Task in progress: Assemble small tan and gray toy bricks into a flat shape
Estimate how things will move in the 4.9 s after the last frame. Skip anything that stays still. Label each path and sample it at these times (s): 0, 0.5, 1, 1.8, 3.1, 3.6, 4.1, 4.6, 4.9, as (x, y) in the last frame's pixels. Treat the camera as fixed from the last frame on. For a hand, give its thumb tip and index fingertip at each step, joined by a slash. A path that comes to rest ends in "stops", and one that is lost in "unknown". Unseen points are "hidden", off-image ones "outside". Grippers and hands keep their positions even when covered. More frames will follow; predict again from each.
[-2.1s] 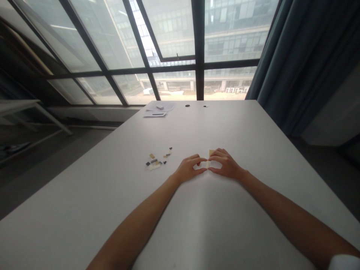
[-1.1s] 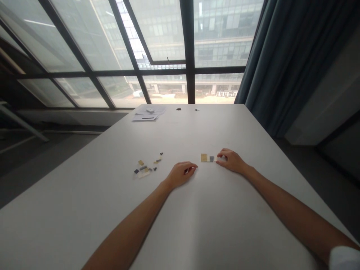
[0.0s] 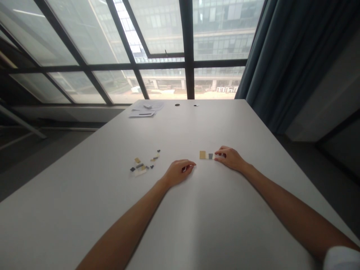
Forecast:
left hand: (192, 167)/(196, 167) (192, 167)/(196, 167) (191, 167)/(196, 167) (191, 167)/(195, 167) (193, 170)/(196, 170) (193, 170)/(196, 170) (194, 170)/(197, 170) (171, 161)/(174, 156) (146, 155)/(148, 152)
right hand: (215, 158)/(215, 156) (215, 159)/(215, 156) (215, 158)/(214, 156) (216, 157)/(214, 154) (224, 148)/(222, 149) stops

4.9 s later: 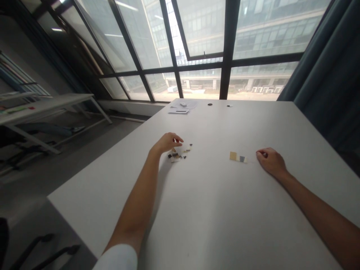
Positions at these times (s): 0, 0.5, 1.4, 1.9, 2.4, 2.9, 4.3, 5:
small tan square brick: (180, 157) (180, 155) (181, 153) (182, 152) (181, 152) (178, 141) (213, 151) (225, 165)
left hand: (182, 144)/(183, 143) (178, 156)/(181, 152) (181, 154)/(182, 150) (181, 153)/(182, 151) (181, 152)/(182, 151) (177, 142)/(177, 140) (211, 154)/(212, 149) (223, 168)/(224, 164)

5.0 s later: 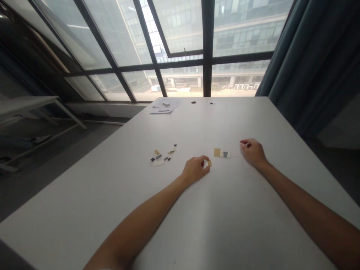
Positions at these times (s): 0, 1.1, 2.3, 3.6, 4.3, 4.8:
right hand: (242, 143)/(240, 142) (216, 166)/(214, 164) stops

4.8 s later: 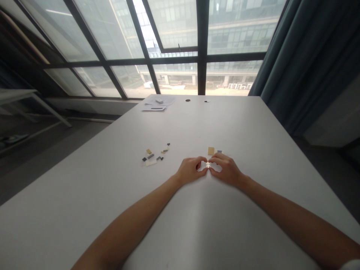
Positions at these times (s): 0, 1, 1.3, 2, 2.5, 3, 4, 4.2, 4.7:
small tan square brick: (208, 165) (208, 165) (209, 163) (228, 150) (226, 155) stops
left hand: (205, 169)/(207, 163) (205, 169)/(207, 163) (206, 168)/(206, 160) (203, 165)/(205, 160) (202, 164)/(205, 160) (202, 164)/(205, 161) (202, 164)/(205, 162) (202, 164)/(205, 162) (204, 167)/(203, 170)
right hand: (211, 167)/(208, 164) (211, 167)/(208, 164) (212, 165)/(209, 162) (230, 152)/(229, 149) (228, 156)/(226, 153) (227, 156)/(226, 153) (226, 155)/(227, 153) (232, 146)/(231, 146) (239, 142)/(236, 147)

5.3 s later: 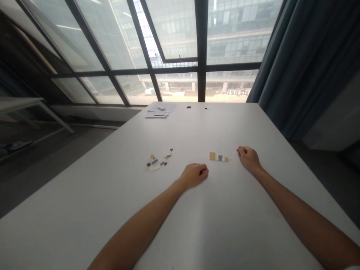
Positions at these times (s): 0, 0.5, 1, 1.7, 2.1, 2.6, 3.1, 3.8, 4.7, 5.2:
narrow tan brick: (168, 155) (168, 155) (168, 155) (168, 155) hidden hidden hidden hidden (199, 158) (210, 165)
left hand: (207, 171)/(206, 174) (207, 171)/(206, 174) (207, 171)/(206, 175) (204, 169)/(204, 171) (177, 151)/(177, 150) (165, 159)/(162, 157) (168, 162)/(163, 158) (166, 162)/(164, 158) (197, 159)/(199, 156) (207, 166)/(209, 162)
right hand: (239, 147)/(237, 152) (240, 147)/(237, 151) (239, 148)/(237, 151) (239, 148)/(237, 151) (239, 149)/(238, 151) (240, 149)/(238, 151) (239, 149)/(238, 151) (239, 149)/(238, 151) (236, 148)/(234, 147) (215, 168)/(212, 162)

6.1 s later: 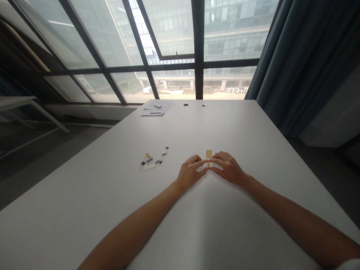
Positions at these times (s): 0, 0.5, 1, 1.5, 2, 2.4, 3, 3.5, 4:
narrow tan brick: (209, 165) (209, 166) (210, 167) (210, 167) (211, 168) (230, 149) (226, 157) stops
left hand: (208, 168)/(209, 161) (208, 170)/(210, 164) (209, 171)/(210, 165) (208, 170)/(210, 164) (209, 170)/(211, 165) (204, 166)/(208, 164) (202, 164)/(206, 163) stops
right hand: (210, 168)/(207, 162) (211, 169)/(210, 165) (212, 169)/(210, 166) (211, 169)/(210, 166) (211, 169)/(211, 167) (230, 151)/(230, 149) (228, 159)/(227, 157) stops

